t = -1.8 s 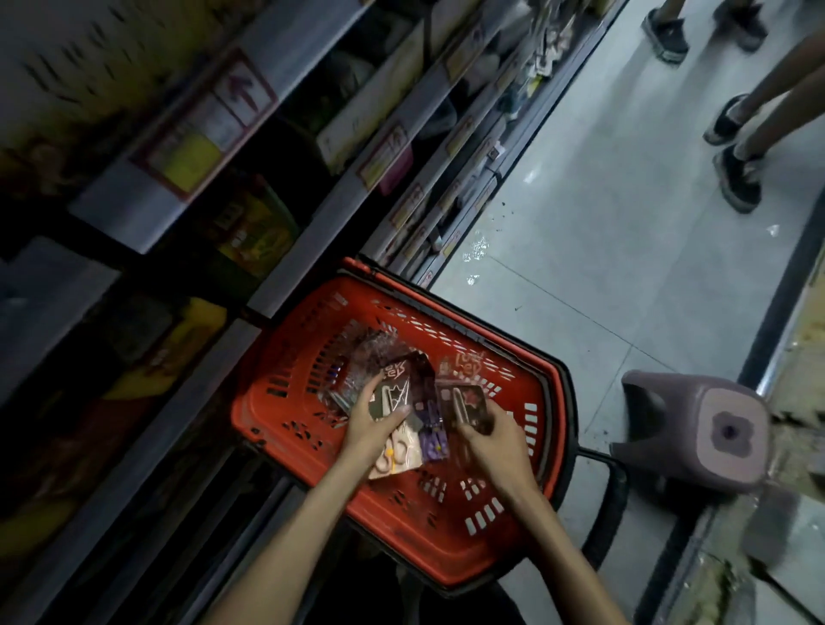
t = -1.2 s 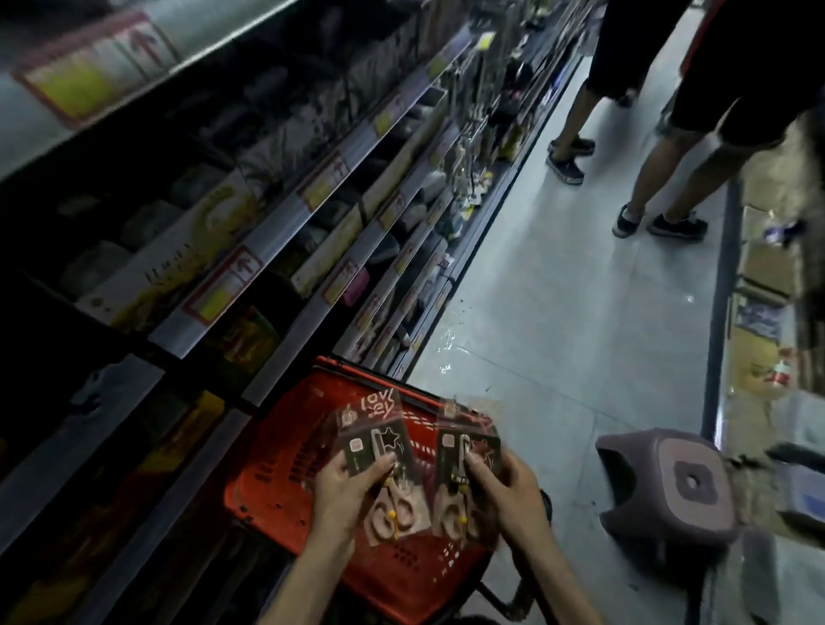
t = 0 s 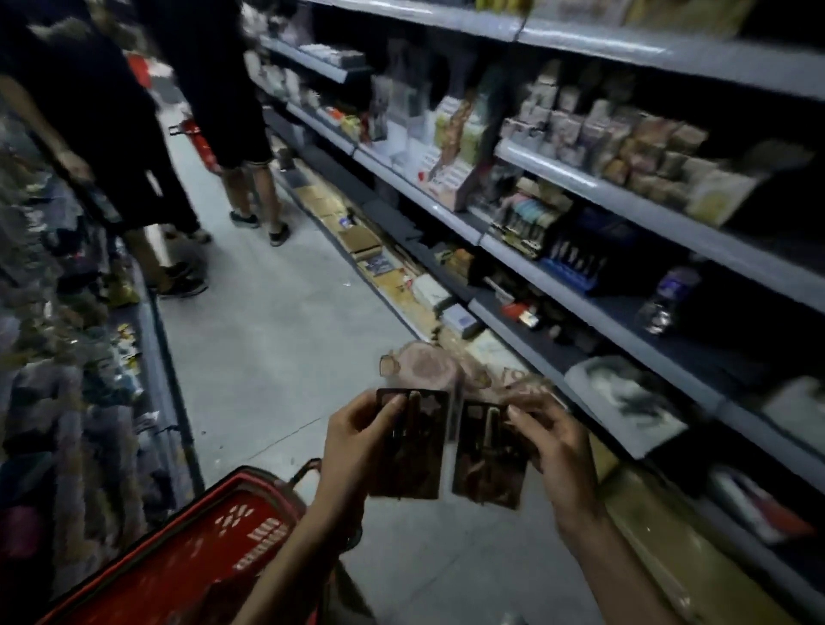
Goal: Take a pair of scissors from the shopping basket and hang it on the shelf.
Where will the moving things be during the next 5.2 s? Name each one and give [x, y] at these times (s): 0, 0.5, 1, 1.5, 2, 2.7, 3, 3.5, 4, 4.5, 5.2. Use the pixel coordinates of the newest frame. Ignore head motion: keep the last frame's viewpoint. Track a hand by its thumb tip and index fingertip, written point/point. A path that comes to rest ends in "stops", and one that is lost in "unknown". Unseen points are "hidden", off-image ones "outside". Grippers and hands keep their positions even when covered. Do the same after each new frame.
pink scissors pack: [410, 432] outside outside outside hidden hidden hidden hidden outside outside hidden
pink scissors pack: [491, 445] outside outside hidden hidden hidden hidden hidden outside outside outside
left hand: [400, 400]/[410, 411] outside outside outside outside unknown
right hand: [511, 409]/[505, 404] outside outside unknown

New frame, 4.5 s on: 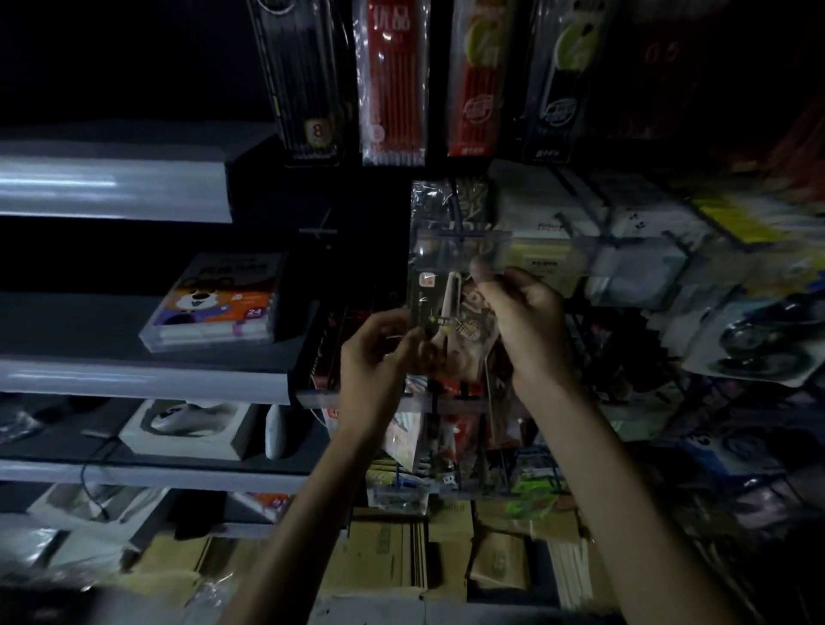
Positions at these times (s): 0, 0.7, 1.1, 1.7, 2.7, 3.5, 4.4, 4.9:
pink scissors pack: [449, 303] [451, 293] [447, 278] [444, 271] [443, 264] [446, 261] [446, 261] hidden
pink scissors pack: [496, 380] [484, 440] [476, 424] [487, 407] [489, 404] [470, 395] [480, 365] [464, 338]
clear plastic price tag holder: [459, 251] [459, 251] [459, 251] [459, 251] [459, 251] [459, 251] [459, 251] [460, 221]
left hand: [415, 334]/[419, 323] [415, 339]/[415, 315] [413, 317]/[409, 284] [420, 314]/[412, 288] [420, 319]/[408, 292] [450, 388]/[461, 406] [442, 284]/[435, 267] [421, 261]/[425, 233]
right hand: [478, 265]/[475, 281] [465, 352]/[488, 307] [455, 327]/[485, 281] [453, 319]/[481, 274] [464, 315]/[485, 286] [503, 314]/[487, 313] [499, 335]/[497, 330] [483, 288]/[481, 289]

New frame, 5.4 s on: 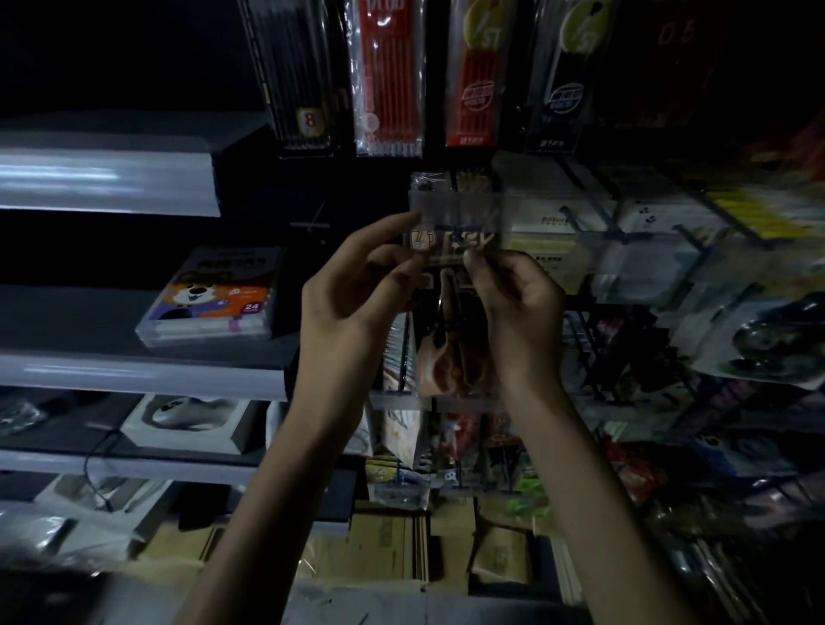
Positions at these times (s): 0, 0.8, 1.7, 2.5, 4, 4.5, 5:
pink scissors pack: [454, 316] [449, 299] [449, 295] [447, 274] [443, 280] [443, 280] hidden
clear plastic price tag holder: [458, 211] [455, 250] [455, 250] [455, 250] [455, 250] hidden hidden
left hand: [410, 264]/[417, 220] [402, 309]/[406, 283] [416, 333]/[409, 314] [419, 300]/[407, 275] [412, 329]/[394, 304] [168, 518]/[151, 474] outside
right hand: [476, 254]/[472, 257] [471, 260]/[472, 263] [461, 349]/[494, 298] [451, 309]/[483, 262] [453, 346]/[477, 302] [211, 469]/[207, 423] outside

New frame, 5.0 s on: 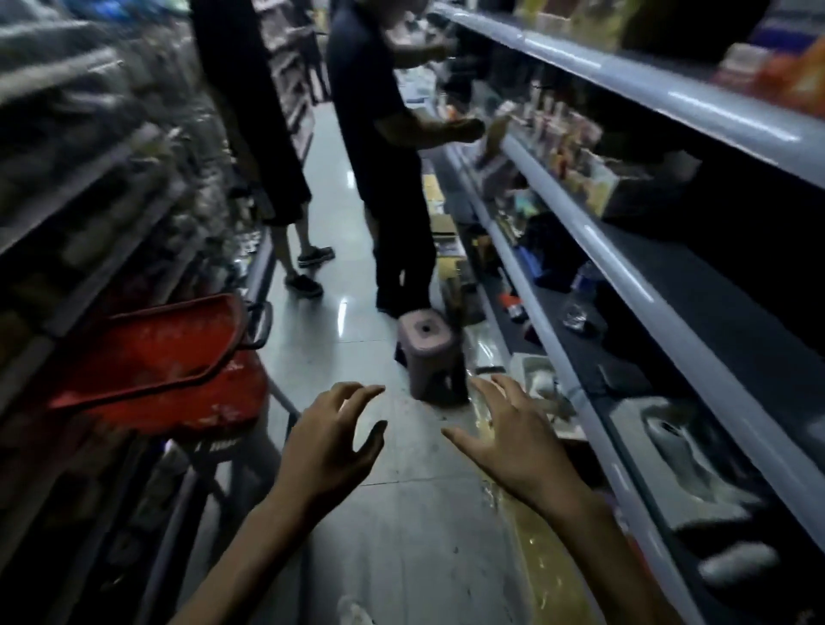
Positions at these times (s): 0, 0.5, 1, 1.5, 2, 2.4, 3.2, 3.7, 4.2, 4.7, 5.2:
purple scissors pack: hidden hidden hidden [207, 391] [207, 391] [207, 391] [207, 391] [205, 390] [178, 348] [194, 283] [234, 234]
purple scissors pack: hidden hidden hidden [229, 398] [229, 398] [227, 395] [226, 391] [220, 386] [198, 342] [205, 289] [274, 248]
left hand: [382, 429]/[380, 391] [222, 372]/[221, 358] [189, 336]/[190, 334] [183, 352]/[181, 358] [149, 378]/[145, 393] [150, 382]/[152, 391] [147, 379]/[154, 389] [147, 379]/[155, 388] [144, 352]/[142, 358] [160, 269]/[162, 264] [199, 208]/[208, 204]
right hand: [446, 426]/[470, 374] [288, 345]/[304, 314] [235, 304]/[243, 290] [222, 315]/[226, 313] [209, 359]/[213, 357] [217, 385]/[232, 382] [219, 374]/[225, 374] [207, 371]/[211, 368] [191, 329]/[193, 326] [200, 273]/[200, 269] [269, 220]/[269, 225]

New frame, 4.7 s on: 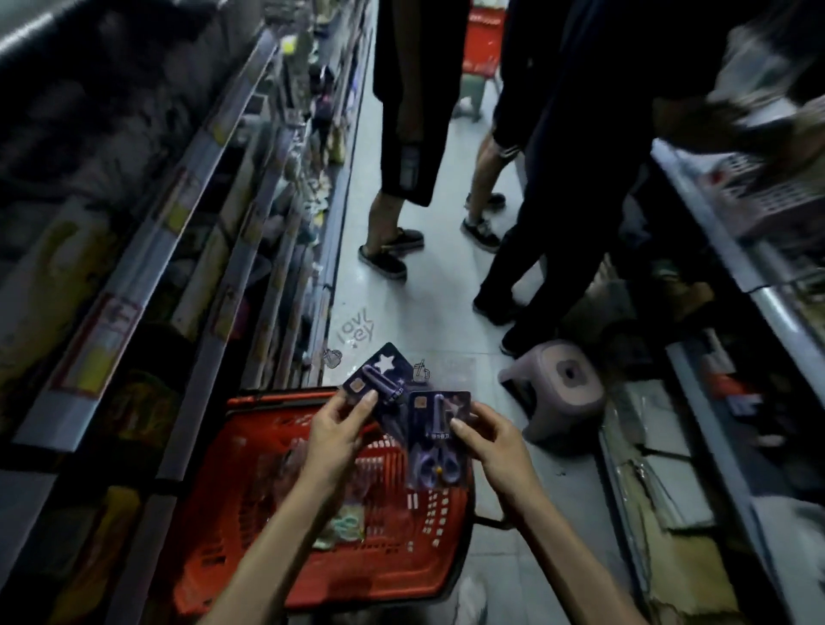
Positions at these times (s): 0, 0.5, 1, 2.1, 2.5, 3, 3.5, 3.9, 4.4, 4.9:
purple scissors pack: [384, 383] [519, 358] [815, 454] outside hidden hidden hidden hidden hidden hidden
purple scissors pack: [438, 432] [650, 440] outside hidden hidden hidden hidden hidden hidden hidden
left hand: [374, 400]/[379, 394] [549, 367]/[559, 353] outside unknown
right hand: [454, 425]/[449, 410] [692, 412]/[672, 410] outside unknown

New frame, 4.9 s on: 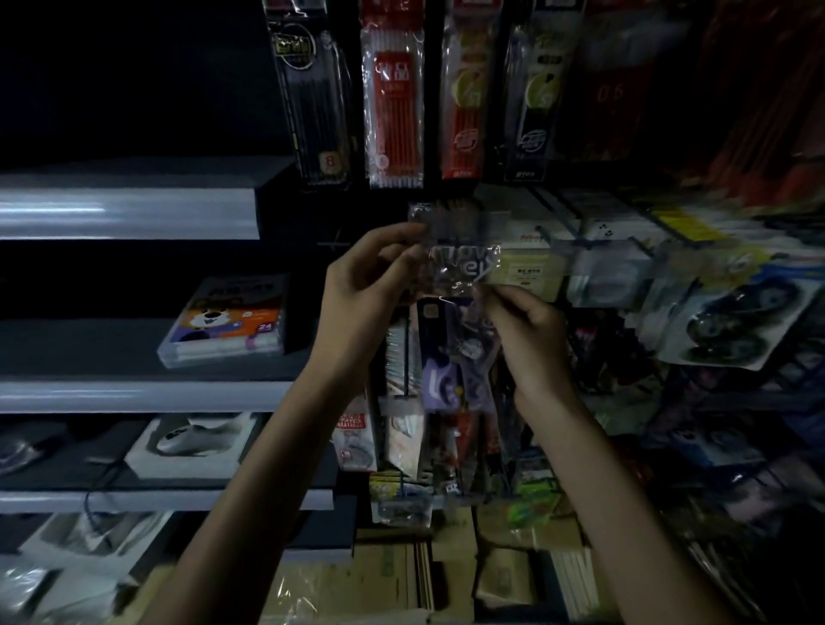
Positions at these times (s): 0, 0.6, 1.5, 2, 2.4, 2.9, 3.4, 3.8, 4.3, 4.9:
purple scissors pack: [455, 335] [448, 322] [451, 327] [451, 319] [454, 313] [450, 317] [451, 316] [450, 310] [446, 292] [444, 285]
purple scissors pack: [495, 393] [488, 371] [493, 377] [488, 370] [493, 374] [495, 372] [495, 381] [483, 419] [475, 395] [476, 385]
clear plastic price tag holder: [462, 228] [461, 226] [460, 224] [463, 227] [462, 247] [455, 257] stops
left hand: [414, 253]/[426, 237] [416, 268]/[426, 233] [416, 276]/[422, 237] [417, 277]/[422, 236] [415, 284]/[421, 249] [415, 313]/[415, 293] [416, 321]/[415, 317] [413, 336]/[414, 318] [417, 320]/[409, 290] [418, 322]/[409, 291]
right hand: [479, 290]/[477, 289] [472, 268]/[469, 268] [478, 270]/[474, 274] [472, 271]/[467, 277] [469, 270]/[467, 281] [472, 270]/[471, 288] [472, 296]/[474, 296] [461, 339]/[486, 296] [452, 316]/[484, 276] [453, 307]/[483, 272]

